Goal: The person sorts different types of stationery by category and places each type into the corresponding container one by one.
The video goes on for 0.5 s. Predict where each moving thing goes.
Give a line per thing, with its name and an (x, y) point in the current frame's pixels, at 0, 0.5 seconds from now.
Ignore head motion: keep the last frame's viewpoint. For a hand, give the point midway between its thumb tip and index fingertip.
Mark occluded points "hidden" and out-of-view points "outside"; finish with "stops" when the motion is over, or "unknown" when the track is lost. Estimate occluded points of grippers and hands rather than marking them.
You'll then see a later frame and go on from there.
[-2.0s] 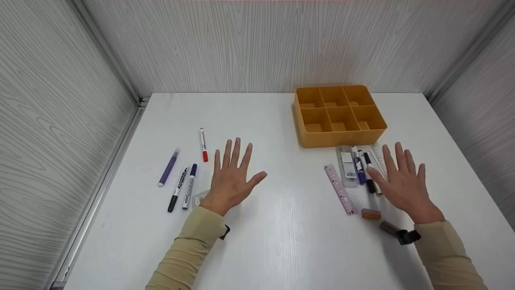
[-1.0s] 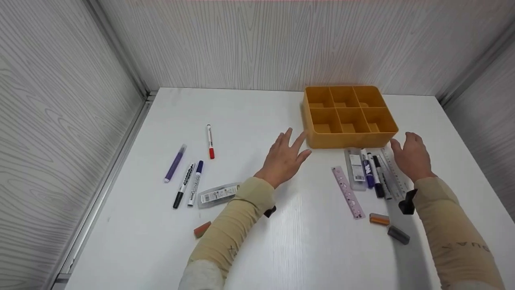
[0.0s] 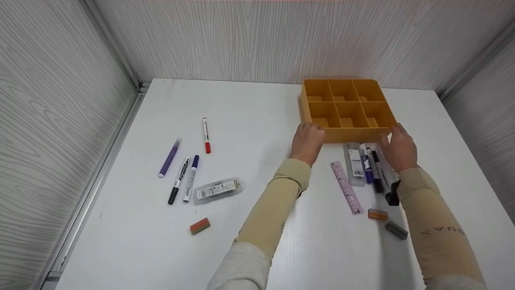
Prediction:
orange six-compartment organizer: (348, 110) (335, 110)
left hand: (314, 131) (299, 131)
right hand: (383, 128) (372, 128)

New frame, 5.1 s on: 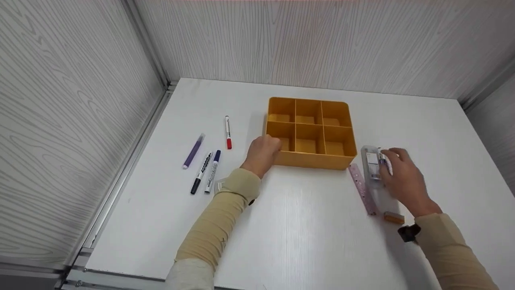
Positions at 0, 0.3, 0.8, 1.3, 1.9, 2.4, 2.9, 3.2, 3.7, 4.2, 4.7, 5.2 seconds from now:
clear plastic ruler: (412, 168) (412, 168) (412, 168) (410, 169) (411, 169) (412, 165) (392, 146) (375, 142) (350, 147) (343, 150) (338, 153) (331, 152)
right hand: (378, 155) (407, 159) (418, 176) (418, 183) (417, 187) (418, 183) (402, 162) (386, 158) (368, 161) (359, 157) (346, 154) (333, 154)

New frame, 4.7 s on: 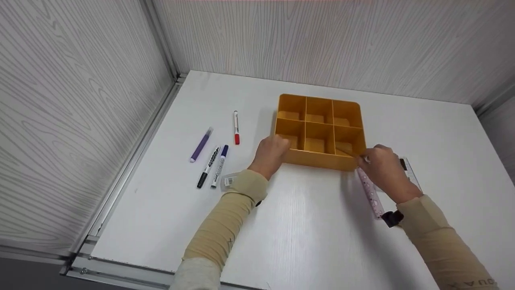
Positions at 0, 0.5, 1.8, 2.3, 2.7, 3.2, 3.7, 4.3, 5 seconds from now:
clear purple-tinted ruler: (413, 176) (413, 176) (413, 176) (413, 176) (413, 176) (419, 182) (419, 179) (423, 180) (423, 176)
right hand: (356, 155) (343, 155) (368, 151) (411, 158) (421, 173) (415, 195) (419, 195) (427, 196) (427, 194)

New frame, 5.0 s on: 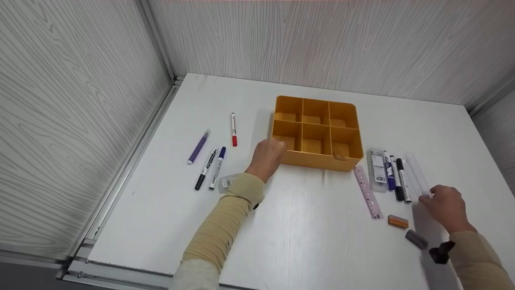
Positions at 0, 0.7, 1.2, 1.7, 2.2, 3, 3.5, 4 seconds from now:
clear purple-tinted ruler: (418, 175) (409, 159) (383, 147) (358, 147) (350, 154) (344, 154) stops
right hand: (423, 193) (415, 178) (396, 166) (374, 160) (364, 160) (344, 160) (354, 158) (395, 157)

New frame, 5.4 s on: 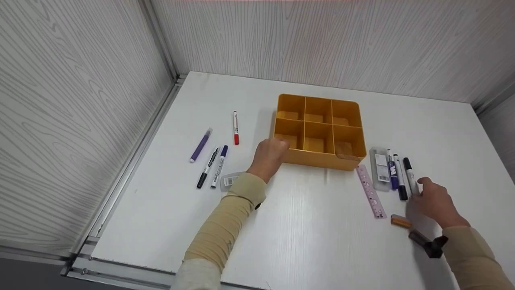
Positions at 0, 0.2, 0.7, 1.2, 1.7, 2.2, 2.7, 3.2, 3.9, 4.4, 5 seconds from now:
white marker with black cap: (411, 178) (411, 178) (414, 175) (412, 165) (401, 150) (374, 142) (348, 142) (331, 146) (318, 148) (314, 146) (313, 145)
right hand: (413, 186) (415, 188) (418, 186) (416, 177) (407, 162) (383, 153) (358, 151) (338, 152) (320, 151) (310, 146) (308, 145)

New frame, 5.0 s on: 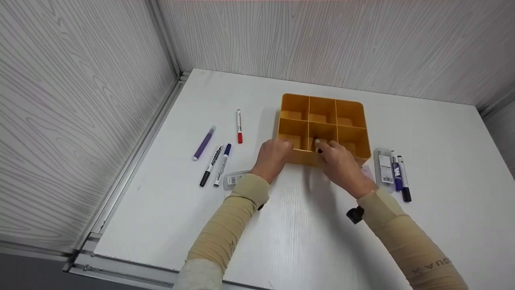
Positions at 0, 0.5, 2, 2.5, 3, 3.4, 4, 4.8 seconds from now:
white marker with black cap: (404, 178) (404, 178) (404, 178) (404, 178) (409, 178) (410, 178) (416, 171) (387, 149)
right hand: (313, 145) (319, 147) (404, 165) (403, 182) (402, 184) (404, 186) (410, 179) (385, 156)

